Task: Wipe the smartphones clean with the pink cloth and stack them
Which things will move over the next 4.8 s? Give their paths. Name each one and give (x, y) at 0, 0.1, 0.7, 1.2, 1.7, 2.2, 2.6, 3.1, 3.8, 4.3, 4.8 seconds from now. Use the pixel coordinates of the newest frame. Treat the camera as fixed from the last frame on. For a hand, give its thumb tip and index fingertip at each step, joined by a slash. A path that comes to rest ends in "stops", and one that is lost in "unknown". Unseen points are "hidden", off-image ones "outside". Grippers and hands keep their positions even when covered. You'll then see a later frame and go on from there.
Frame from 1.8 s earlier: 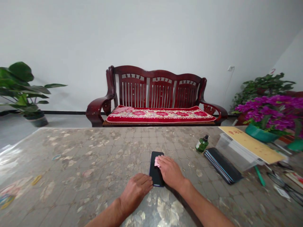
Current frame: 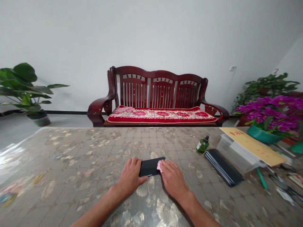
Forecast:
purple-blue smartphone with black screen: (152, 167) (152, 168) (151, 168) (151, 168) (151, 168) (150, 168) (151, 167) (154, 164) (151, 160) (151, 161) (153, 162)
pink cloth: (160, 166) (156, 171) (158, 169) (158, 162) (157, 161) (162, 160) (163, 162) (166, 158) (157, 157) (161, 154) (163, 153)
left hand: (144, 176)/(143, 165) (140, 178)/(144, 166) (140, 178)/(143, 164) (140, 178)/(143, 164) (140, 178)/(143, 165) (140, 177)/(143, 164) (142, 177)/(143, 166) (145, 172)/(141, 167) (142, 164)/(140, 166) (142, 165)/(140, 167) (141, 171)/(142, 170)
right hand: (163, 171)/(158, 163) (159, 176)/(153, 167) (163, 174)/(156, 166) (161, 168)/(155, 161) (159, 165)/(154, 159) (165, 164)/(160, 161) (166, 167)/(161, 162) (168, 161)/(162, 157) (162, 162)/(155, 154) (165, 160)/(159, 152) (166, 156)/(161, 155)

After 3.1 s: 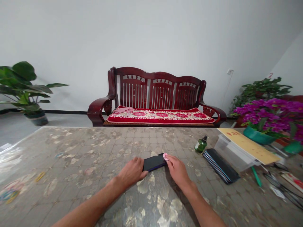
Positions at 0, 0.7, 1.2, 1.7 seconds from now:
pink cloth: (166, 157) (157, 156) (161, 153) (163, 152)
left hand: (146, 171)/(142, 166) (143, 163)/(140, 164) (143, 164)/(141, 166) (142, 169)/(143, 169)
right hand: (168, 160)/(162, 156) (162, 161)/(156, 153) (165, 158)/(159, 151) (166, 154)/(161, 153)

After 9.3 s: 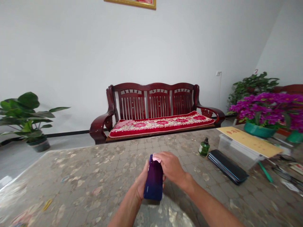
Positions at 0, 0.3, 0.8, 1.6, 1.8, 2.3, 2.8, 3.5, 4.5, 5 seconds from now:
purple-blue smartphone with black screen: (154, 178) (156, 184) (160, 176) (157, 179) (156, 179) (155, 179) (155, 180) (155, 180) (157, 179) (157, 177)
pink cloth: (157, 158) (159, 158) (166, 156) (164, 170) (163, 172) (161, 173) (157, 178) (155, 175) (161, 183) (162, 178)
left hand: (152, 158)/(162, 168) (155, 161)/(169, 175) (162, 187)/(159, 168) (156, 189)/(156, 175) (156, 189)/(156, 174) (156, 190)/(157, 173) (154, 192)/(155, 172) (153, 192)/(155, 170) (152, 190)/(155, 170) (153, 188)/(154, 170)
right hand: (159, 161)/(152, 161) (159, 161)/(158, 164) (165, 160)/(166, 163) (166, 171)/(160, 170) (166, 177)/(159, 172) (163, 177)/(157, 175) (162, 183)/(154, 179) (159, 182)/(151, 176) (166, 190)/(157, 182) (166, 185)/(158, 178)

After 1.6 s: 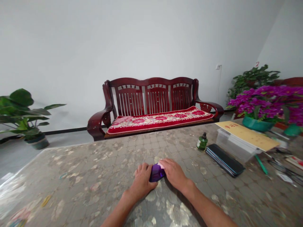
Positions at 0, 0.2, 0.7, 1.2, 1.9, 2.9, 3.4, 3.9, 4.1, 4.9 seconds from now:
purple-blue smartphone with black screen: (155, 173) (154, 173) (153, 174) (153, 174) (152, 174) (155, 174) (155, 171) (153, 171) (156, 177) (159, 177)
pink cloth: (161, 165) (161, 167) (159, 168) (154, 172) (153, 170) (159, 177) (160, 172) (158, 164) (160, 160) (158, 175)
left hand: (154, 183)/(154, 169) (154, 183)/(154, 169) (154, 184)/(155, 168) (151, 186)/(153, 167) (151, 186)/(153, 165) (150, 184)/(153, 165) (151, 182)/(152, 165) (152, 182)/(150, 163) (152, 193)/(156, 167) (151, 194)/(155, 180)
right hand: (164, 166)/(158, 165) (163, 171)/(157, 167) (161, 172)/(154, 170) (159, 177)/(151, 173) (156, 176)/(149, 171) (163, 184)/(155, 177) (163, 180)/(155, 173) (160, 171)/(153, 167) (161, 165)/(156, 162) (160, 179)/(156, 181)

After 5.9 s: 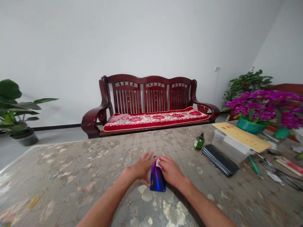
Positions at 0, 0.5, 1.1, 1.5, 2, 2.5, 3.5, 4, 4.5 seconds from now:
purple-blue smartphone with black screen: (158, 174) (158, 173) (159, 173) (159, 173) (159, 173) (155, 167) stops
pink cloth: (159, 163) (159, 173) (159, 166) (162, 177) (161, 182) (164, 167) (164, 166) stops
left hand: (148, 188)/(158, 157) (149, 189)/(159, 160) (153, 185)/(160, 160) (154, 181)/(159, 160) (150, 178)/(159, 160) (146, 173)/(145, 165) (149, 174)/(153, 160) (149, 175)/(152, 161) (149, 176)/(150, 162)
right hand: (160, 166)/(157, 168) (164, 177)/(159, 179) (161, 172)/(157, 172) (168, 182)/(161, 182) (163, 190)/(160, 189) (167, 171)/(163, 174) (167, 170)/(162, 173) (170, 169)/(164, 171) (167, 164)/(164, 167)

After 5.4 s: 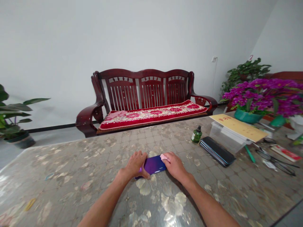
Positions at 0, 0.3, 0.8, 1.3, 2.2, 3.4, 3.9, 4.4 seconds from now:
purple-blue smartphone with black screen: (151, 166) (151, 166) (151, 165) (152, 165) (152, 165) (153, 164) (154, 163) (154, 159)
left hand: (148, 179)/(146, 161) (148, 180)/(146, 161) (147, 181)/(146, 161) (147, 181)/(146, 161) (147, 180)/(146, 161) (147, 177)/(148, 161) (150, 169)/(148, 156) (146, 163)/(143, 150)
right hand: (165, 159)/(162, 159) (165, 160)/(162, 159) (163, 160)/(162, 161) (163, 160)/(163, 163) (163, 159)/(162, 160) (162, 158)/(159, 153) (163, 158)/(161, 156) (166, 156)/(163, 154)

